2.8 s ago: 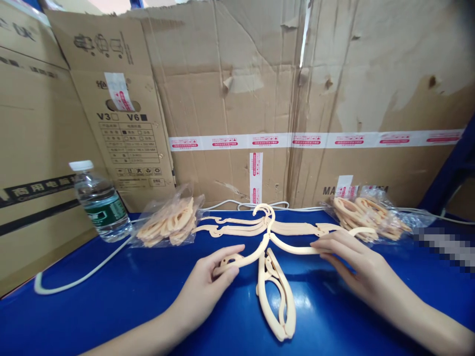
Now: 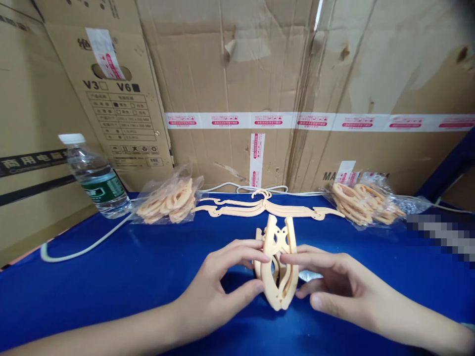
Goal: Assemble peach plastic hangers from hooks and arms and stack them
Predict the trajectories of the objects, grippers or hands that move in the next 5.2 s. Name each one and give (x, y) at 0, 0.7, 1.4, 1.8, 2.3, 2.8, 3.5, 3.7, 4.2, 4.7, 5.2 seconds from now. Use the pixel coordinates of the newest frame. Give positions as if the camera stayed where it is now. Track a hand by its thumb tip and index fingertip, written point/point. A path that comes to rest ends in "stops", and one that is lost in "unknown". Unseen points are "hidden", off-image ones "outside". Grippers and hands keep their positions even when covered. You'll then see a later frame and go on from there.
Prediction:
peach folding plastic hanger: (270, 274) (270, 274) (271, 260) (267, 258) (261, 256) (258, 253) (255, 250) stops
peach folding plastic hanger: (279, 265) (280, 253) (305, 254) (299, 259) (294, 262) (286, 247) (286, 252) stops
left hand: (263, 283)/(272, 262) (267, 278)/(273, 242) (271, 327)/(288, 285) (269, 333)/(289, 281) (259, 316)/(284, 274) (259, 315)/(279, 268) (256, 314)/(272, 264) (257, 313)/(272, 261) (241, 271)/(254, 246) (232, 264)/(235, 261) (235, 264)/(236, 264)
right hand: (310, 298)/(282, 260) (313, 294)/(287, 246) (308, 255)/(295, 246) (307, 295)/(288, 247) (304, 301)/(283, 249) (307, 283)/(280, 260) (308, 315)/(277, 264) (308, 315)/(276, 264) (310, 301)/(281, 260) (306, 271)/(285, 244) (307, 272)/(285, 245)

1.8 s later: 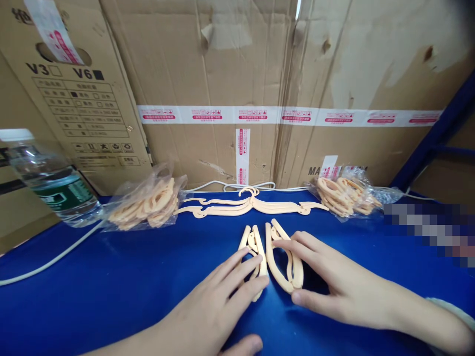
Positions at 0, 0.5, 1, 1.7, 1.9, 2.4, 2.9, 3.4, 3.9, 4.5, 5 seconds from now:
peach folding plastic hanger: (253, 259) (246, 258) (244, 254) (241, 252) stops
peach folding plastic hanger: (284, 257) (280, 261) (271, 246) (271, 252) stops
left hand: (255, 340)/(274, 282) (244, 323)/(269, 275) (245, 321)/(264, 268) (242, 319)/(258, 265) (243, 318)/(257, 262) (225, 276)/(238, 248) (216, 269)/(219, 266) (219, 268)/(220, 269) (220, 268)/(223, 268) (221, 266)/(224, 265) (219, 266)/(225, 263)
right hand: (293, 294)/(274, 246) (290, 301)/(269, 249) (293, 282)/(266, 260) (294, 315)/(263, 265) (293, 315)/(262, 265) (296, 300)/(267, 260) (291, 270)/(271, 243) (292, 271)/(271, 244) (293, 270)/(272, 245) (292, 268)/(271, 243) (297, 243)/(283, 227)

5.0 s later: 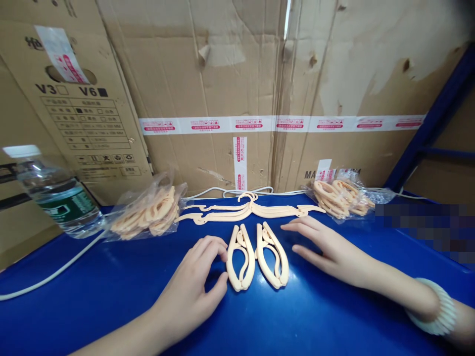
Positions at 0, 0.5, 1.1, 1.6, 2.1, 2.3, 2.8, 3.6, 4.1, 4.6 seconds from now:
peach folding plastic hanger: (252, 211) (252, 211) (259, 218) (261, 214) (271, 197) (278, 185) (255, 219) (254, 220) (252, 219) (262, 280)
left hand: (221, 271)/(227, 268) (222, 270)/(229, 265) (222, 271)/(230, 266) (219, 269)/(227, 264) (217, 252)/(222, 236) (213, 243)/(212, 232) (225, 254)/(224, 226) (221, 242)/(223, 230) (218, 240)/(217, 226) (232, 251)/(225, 237)
right hand: (296, 246)/(282, 231) (295, 233)/(286, 215) (299, 228)/(299, 229) (301, 227)/(301, 231) (313, 211)/(316, 215) (319, 205)/(319, 206) (305, 230)/(299, 229) (325, 228)/(299, 221) (307, 224)/(299, 211) (298, 234)/(296, 222)

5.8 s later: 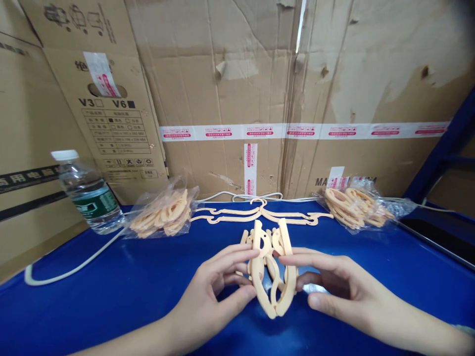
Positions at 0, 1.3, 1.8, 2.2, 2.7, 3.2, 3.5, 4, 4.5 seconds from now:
peach folding plastic hanger: (246, 259) (244, 259) (235, 254) stops
peach folding plastic hanger: (276, 259) (276, 264) (266, 254) stops
peach folding plastic hanger: (273, 271) (304, 259) (294, 258) (291, 254) stops
left hand: (258, 289)/(266, 254) (270, 347)/(285, 288) (266, 331)/(277, 276) (267, 331)/(277, 275) (240, 291)/(253, 256) (235, 293)/(252, 255) (231, 268)/(240, 243) (214, 264)/(229, 249) (219, 262)/(233, 250)
right hand: (307, 302)/(281, 264) (313, 291)/(291, 246) (302, 291)/(284, 248) (297, 283)/(285, 247) (302, 282)/(287, 238) (303, 282)/(286, 240) (304, 281)/(287, 241) stops

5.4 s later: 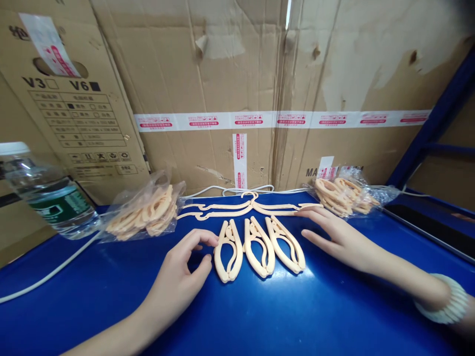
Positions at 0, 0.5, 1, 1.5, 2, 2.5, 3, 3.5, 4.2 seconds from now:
peach folding plastic hanger: (253, 208) (253, 208) (260, 212) (268, 198) (269, 195) (250, 219) (251, 217) (250, 216) (261, 279)
left hand: (208, 252)/(217, 247) (210, 254)/(219, 253) (209, 257)/(220, 257) (208, 259)/(218, 255) (211, 240)/(198, 219) (220, 248)/(227, 234) (221, 247)/(224, 234) (219, 244)/(218, 225) (228, 255)/(221, 238)
right hand: (303, 231)/(292, 216) (302, 228)/(289, 215) (301, 227)/(294, 224) (303, 220)/(307, 224) (311, 220)/(313, 220) (308, 236)/(291, 231) (322, 230)/(301, 223) (305, 230)/(295, 218) (300, 238)/(296, 227)

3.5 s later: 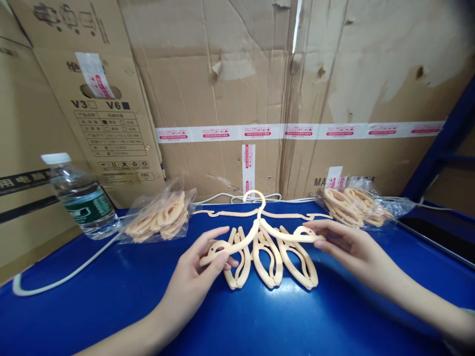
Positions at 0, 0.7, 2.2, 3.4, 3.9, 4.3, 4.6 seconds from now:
peach folding plastic hanger: (259, 223) (270, 286) (273, 272) (321, 248) (322, 253) (320, 251) (318, 250)
left hand: (230, 249)/(228, 231) (239, 260)/(231, 244) (246, 302)/(264, 263) (239, 307)/(275, 279) (250, 323)/(277, 283) (264, 346)/(278, 280) (267, 345)/(280, 280)
right hand: (313, 240)/(304, 228) (308, 248)/(304, 236) (311, 302)/(285, 268) (325, 268)/(309, 243) (332, 294)/(303, 244) (345, 349)/(299, 262) (330, 335)/(295, 263)

